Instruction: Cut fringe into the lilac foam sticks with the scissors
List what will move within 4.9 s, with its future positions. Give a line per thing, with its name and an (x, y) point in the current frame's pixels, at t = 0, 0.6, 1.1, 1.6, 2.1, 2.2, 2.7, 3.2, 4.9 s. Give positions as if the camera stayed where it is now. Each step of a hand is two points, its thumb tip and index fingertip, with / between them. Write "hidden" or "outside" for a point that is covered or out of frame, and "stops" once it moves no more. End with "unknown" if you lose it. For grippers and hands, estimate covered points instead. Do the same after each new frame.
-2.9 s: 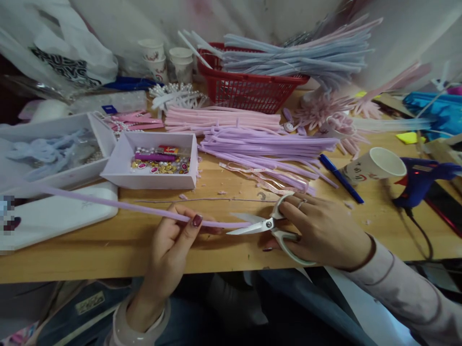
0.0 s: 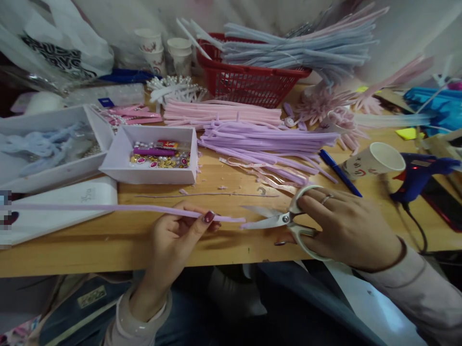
white-handled scissors: (285, 219) (272, 224) (272, 224) (271, 224) (270, 224) (271, 224) (285, 205) (276, 221) hidden
long lilac fuzzy stick: (124, 208) (122, 209) (121, 204) (121, 206) (121, 205) (121, 205) (120, 211) (120, 213) (121, 219)
right hand: (297, 221)/(300, 215) (280, 221)/(290, 225) (281, 222)/(289, 226) (277, 224)/(288, 225) (278, 222)/(289, 226) (278, 222)/(288, 226) (289, 209)/(297, 207) (278, 228)/(293, 225) unknown

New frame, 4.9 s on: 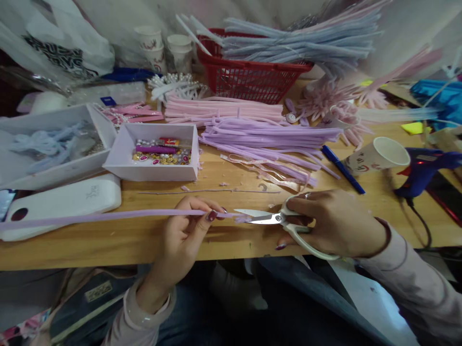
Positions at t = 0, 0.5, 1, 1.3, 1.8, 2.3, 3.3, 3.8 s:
white-handled scissors: hidden hidden (278, 218) (287, 208) (287, 209) (283, 212) (273, 217) (272, 216)
long lilac fuzzy stick: (124, 214) (125, 214) (123, 210) (121, 210) (120, 212) (115, 206) (118, 208) (118, 214)
left hand: (212, 210)/(212, 218) (211, 210)/(212, 217) (210, 208)/(210, 215) (208, 207)/(208, 212) (204, 204)/(200, 204) (203, 203)/(190, 195) (206, 206)/(196, 200) (207, 206)/(197, 205)

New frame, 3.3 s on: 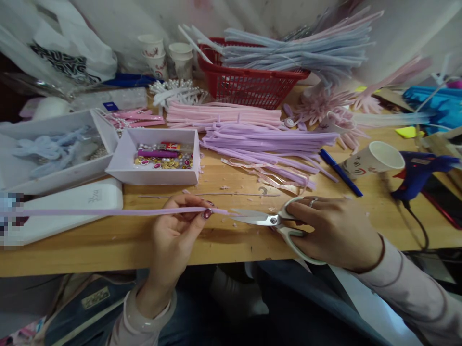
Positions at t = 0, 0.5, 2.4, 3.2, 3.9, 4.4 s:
white-handled scissors: (274, 220) (272, 219) (286, 210) (273, 215) (273, 216) (275, 219)
left hand: (207, 210)/(198, 203) (209, 210)/(199, 209) (205, 207)/(201, 205) (213, 209)/(209, 212) stops
right hand: (284, 220)/(293, 224) (283, 219)/(292, 223) (297, 212)/(300, 214) (284, 211)/(289, 214) (285, 213)/(290, 215) (290, 214)/(297, 220)

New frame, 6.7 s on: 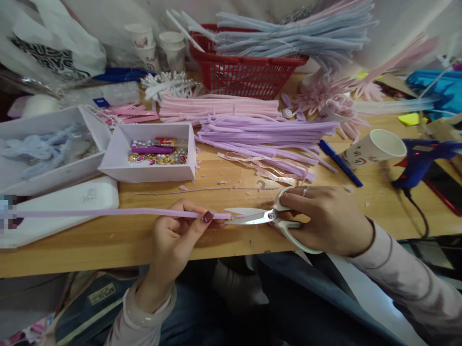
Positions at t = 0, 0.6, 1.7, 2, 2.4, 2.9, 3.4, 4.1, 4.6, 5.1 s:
long lilac fuzzy stick: (120, 211) (121, 211) (119, 208) (118, 211) (117, 224) (117, 216) (118, 216) (121, 217) (120, 216) (120, 211)
left hand: (213, 211)/(206, 216) (211, 211)/(206, 215) (207, 206)/(203, 212) (207, 203)/(197, 211) (209, 207)/(201, 207) (208, 207)/(202, 212) (209, 209)/(203, 215) (210, 209)/(205, 215) (208, 207)/(202, 214) (207, 204)/(200, 210)
right hand: (279, 213)/(287, 217) (280, 213)/(288, 217) (279, 214)/(292, 214) (280, 214)/(293, 214) (271, 218)/(288, 217) (269, 215)/(283, 216) (267, 217)/(286, 220) stops

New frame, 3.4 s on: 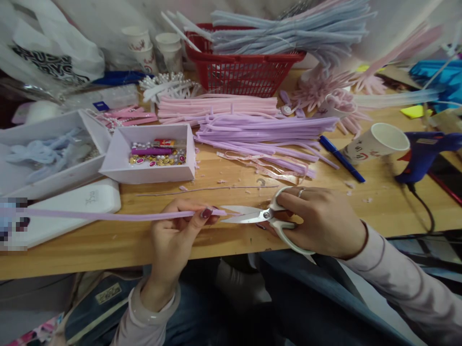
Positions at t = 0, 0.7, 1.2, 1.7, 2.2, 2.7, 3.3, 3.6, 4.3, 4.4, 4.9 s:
long lilac fuzzy stick: (119, 217) (122, 218) (121, 217) (121, 212) (123, 212) (126, 210) stops
right hand: (267, 215)/(287, 217) (267, 218)/(290, 222) (268, 218)/(291, 221) (268, 217)/(285, 214) (269, 215)/(286, 215) (268, 215)/(285, 214) (272, 212)/(284, 212) (274, 212)/(286, 211) (278, 210)/(284, 211) stops

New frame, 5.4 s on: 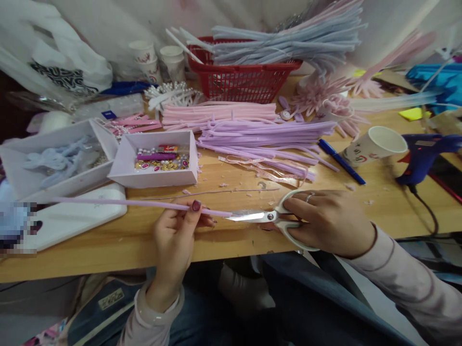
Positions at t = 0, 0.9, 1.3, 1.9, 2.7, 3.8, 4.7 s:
long lilac fuzzy stick: (137, 203) (143, 205) (142, 208) (141, 209) (143, 214) (142, 222) (143, 219)
left hand: (200, 203)/(197, 207) (207, 203)/(197, 206) (205, 205)/(198, 208) (206, 206)/(200, 209) (210, 210)/(204, 212) (208, 209)/(200, 213) (211, 212)/(204, 215)
right hand: (274, 215)/(293, 218) (277, 218)/(287, 213) (264, 224)/(279, 217) (265, 230)/(279, 221) (266, 226)/(281, 218) (263, 234)/(280, 221) (265, 225)/(281, 214)

